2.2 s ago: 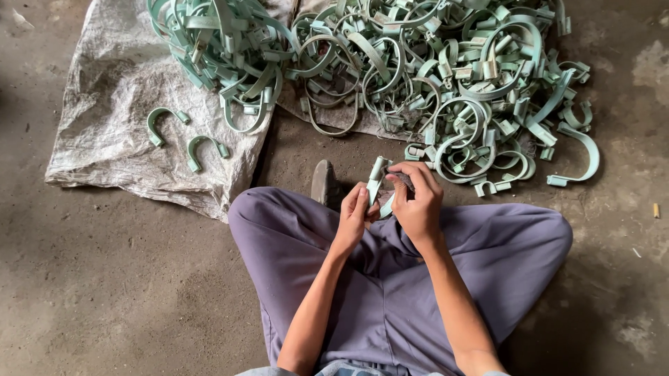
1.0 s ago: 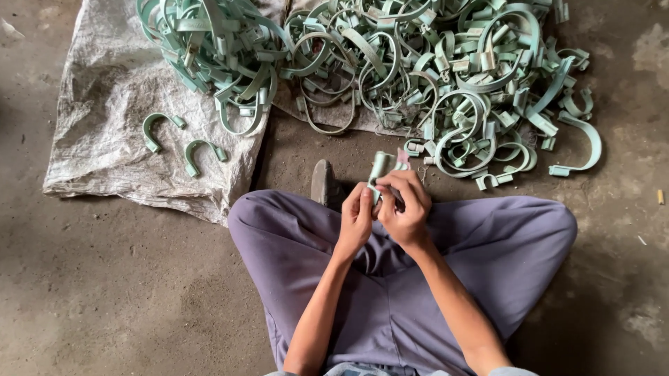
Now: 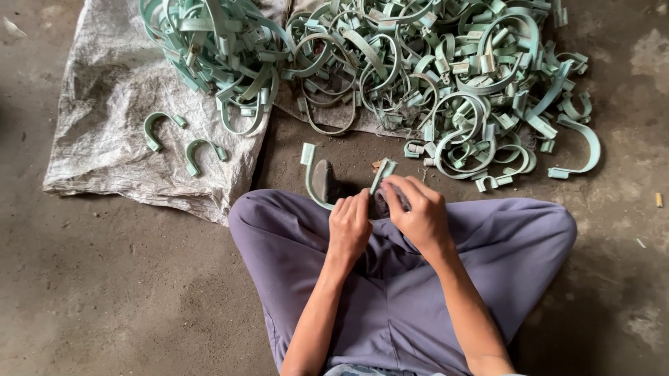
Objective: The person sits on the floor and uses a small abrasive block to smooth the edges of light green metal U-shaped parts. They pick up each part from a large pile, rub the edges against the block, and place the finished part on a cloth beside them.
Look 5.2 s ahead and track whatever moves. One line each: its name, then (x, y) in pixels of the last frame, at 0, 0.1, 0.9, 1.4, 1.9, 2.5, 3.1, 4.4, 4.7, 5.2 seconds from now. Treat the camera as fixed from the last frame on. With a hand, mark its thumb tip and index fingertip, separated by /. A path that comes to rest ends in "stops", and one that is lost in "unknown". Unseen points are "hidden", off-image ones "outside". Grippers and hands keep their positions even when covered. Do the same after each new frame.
light green U-shaped clamp: (343, 201) (347, 205) (386, 190) (387, 189) (385, 180) (391, 188) (379, 179) (391, 197) (408, 184) (399, 190)
small dark abrasive tool: (401, 196) (414, 191) (427, 180) (453, 171) (447, 184) (419, 185) (452, 179) (415, 190) (434, 176) (440, 175)
left hand: (355, 205)/(369, 190) (362, 209)/(377, 192) (388, 206)/(394, 197) (392, 205)/(398, 200) (386, 195)/(388, 180) (388, 204)/(389, 188) (389, 208)/(379, 168) (394, 214)/(387, 172) (397, 220)/(398, 186) (390, 211)/(395, 200)
right hand: (385, 182)/(383, 180) (402, 174)/(399, 172) (409, 165)/(407, 164) (436, 157)/(434, 155) (432, 171)/(425, 167) (403, 176)/(402, 175) (436, 171)/(435, 166) (395, 188)/(401, 168) (417, 174)/(426, 163) (427, 169)/(434, 163)

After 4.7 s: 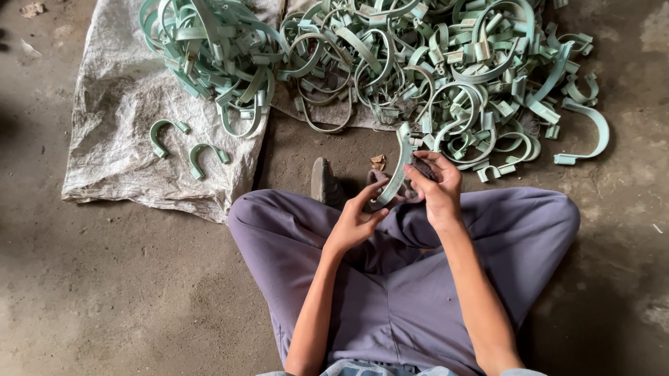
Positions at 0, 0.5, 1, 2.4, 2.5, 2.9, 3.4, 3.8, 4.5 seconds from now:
light green U-shaped clamp: (397, 178) (389, 184) (377, 182) (371, 173) (371, 173) (374, 171) (374, 170) (389, 172) (385, 173)
small dark abrasive tool: (422, 168) (428, 167) (403, 196) (400, 199) (399, 200) (403, 198) (418, 189) (420, 186) (410, 192)
left hand: (389, 214)/(387, 180) (381, 205)/(385, 194) (371, 200)/(375, 180) (385, 213)/(366, 170) (387, 214)/(368, 170) (386, 213)/(369, 172) (386, 211)/(374, 172) (399, 220)/(397, 197) (386, 202)/(393, 196)
right hand: (405, 167)/(415, 155) (415, 162)/(422, 155) (386, 192)/(383, 185) (382, 197)/(377, 195) (380, 197)/(377, 197) (384, 198)/(383, 198) (399, 187)/(397, 184) (403, 182)/(403, 181) (389, 194)/(391, 185)

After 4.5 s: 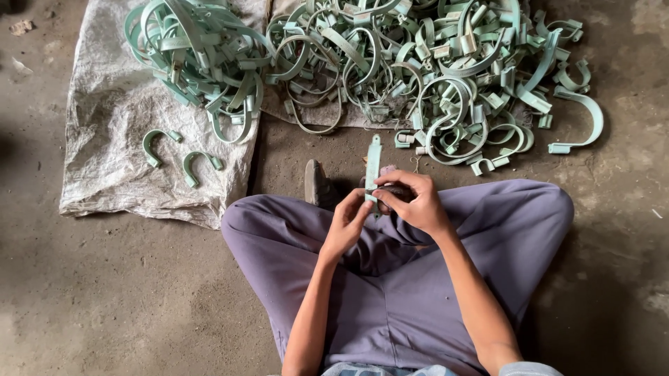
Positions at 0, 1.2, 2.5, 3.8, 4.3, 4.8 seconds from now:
light green U-shaped clamp: (372, 172) (322, 181) (378, 186) (378, 195) (370, 183) (368, 191)
small dark abrasive tool: (396, 190) (418, 169) (431, 178) (418, 176) (398, 187) (386, 196)
left hand: (374, 201)/(381, 194) (313, 187)/(320, 203) (344, 184)/(373, 173) (367, 187)/(393, 201) (360, 187)/(380, 203) (360, 190)/(374, 213)
right hand: (375, 193)/(377, 184) (407, 164)/(407, 164) (406, 163)/(417, 171) (393, 170)/(401, 171) (384, 186)/(401, 169) (369, 194)/(366, 190)

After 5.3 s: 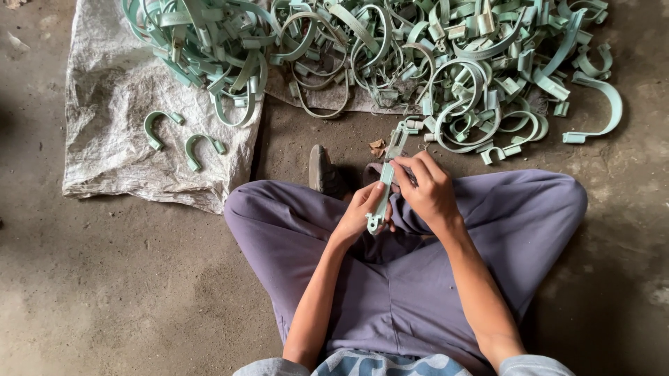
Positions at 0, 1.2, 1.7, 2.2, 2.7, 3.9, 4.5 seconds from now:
light green U-shaped clamp: (386, 180) (367, 190) (377, 187) (372, 186) (370, 194) (370, 200) (335, 187)
small dark abrasive tool: (409, 178) (387, 185) (411, 166) (403, 172) (399, 178) (419, 159) (437, 189)
left hand: (385, 182)/(396, 193) (366, 179)/(370, 166) (376, 185)/(380, 173) (369, 180)/(373, 169) (364, 182)/(368, 169) (362, 177)/(371, 167) (326, 170)/(342, 165)
right hand: (395, 162)/(397, 161) (371, 172)/(372, 178) (396, 152)/(398, 153) (387, 160)/(390, 163) (384, 162)/(387, 168) (406, 151)/(406, 151) (444, 180)/(433, 177)

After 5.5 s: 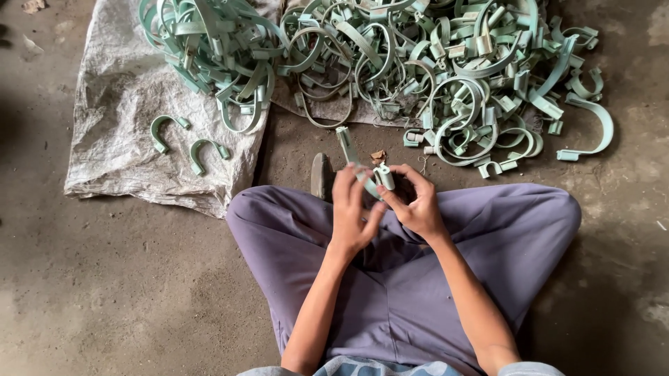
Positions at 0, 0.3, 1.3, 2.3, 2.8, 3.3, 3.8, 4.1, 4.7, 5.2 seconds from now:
light green U-shaped clamp: (364, 175) (352, 196) (341, 190) (331, 184) (331, 185) (333, 179) (342, 178) (341, 176) (346, 176) (339, 172)
small dark abrasive tool: (403, 186) (414, 172) (380, 151) (418, 162) (440, 167) (358, 163) (361, 172) (359, 184) (366, 178) (360, 195)
left hand: (386, 204)/(369, 175) (381, 199)/(377, 187) (365, 186)/(362, 185) (355, 187)/(356, 183) (319, 179)/(333, 193) (326, 177)/(331, 200) (336, 181)/(344, 207) (336, 180)/(341, 208) (338, 183)/(341, 210) (330, 184)/(341, 210)
right hand: (380, 185)/(388, 170) (404, 174)/(401, 155) (368, 143)/(368, 140) (387, 170)/(382, 170) (429, 160)/(427, 158) (341, 153)/(338, 154) (350, 154)/(351, 165) (348, 170)/(350, 179) (355, 168)/(358, 176) (340, 192)/(344, 195)

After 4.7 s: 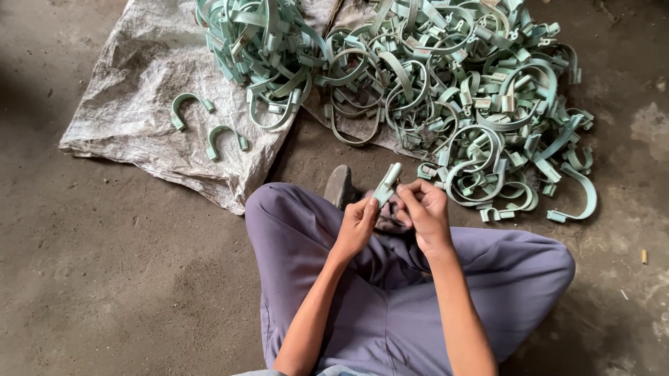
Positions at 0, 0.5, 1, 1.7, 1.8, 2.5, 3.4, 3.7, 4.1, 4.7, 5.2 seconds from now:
light green U-shaped clamp: (383, 192) (378, 187) (385, 193) (376, 188) (376, 187) (403, 197) (411, 206) (413, 206) (408, 195) (424, 184) (372, 183)
small dark abrasive tool: (406, 198) (395, 213) (414, 198) (431, 183) (432, 186) (434, 207) (436, 211) (440, 211) (444, 215) (463, 239) hidden
left hand: (373, 198)/(370, 224) (367, 197)/(371, 224) (372, 204)/(380, 219) (364, 196)/(373, 215) (365, 195)/(374, 214) (393, 206)/(388, 220) (391, 210)/(388, 221) (394, 205)/(389, 216) (394, 195)/(403, 183) (371, 196)/(366, 175) (360, 188)/(370, 188)
right hand: (398, 187)/(398, 194) (377, 206)/(380, 209) (398, 188)/(405, 191) (416, 168)/(418, 170) (413, 173)/(414, 174) (417, 196)/(426, 189) (421, 206)/(427, 195) (423, 207)/(429, 196) (418, 213)/(429, 207) (432, 217)/(449, 226) (402, 225)/(396, 225)

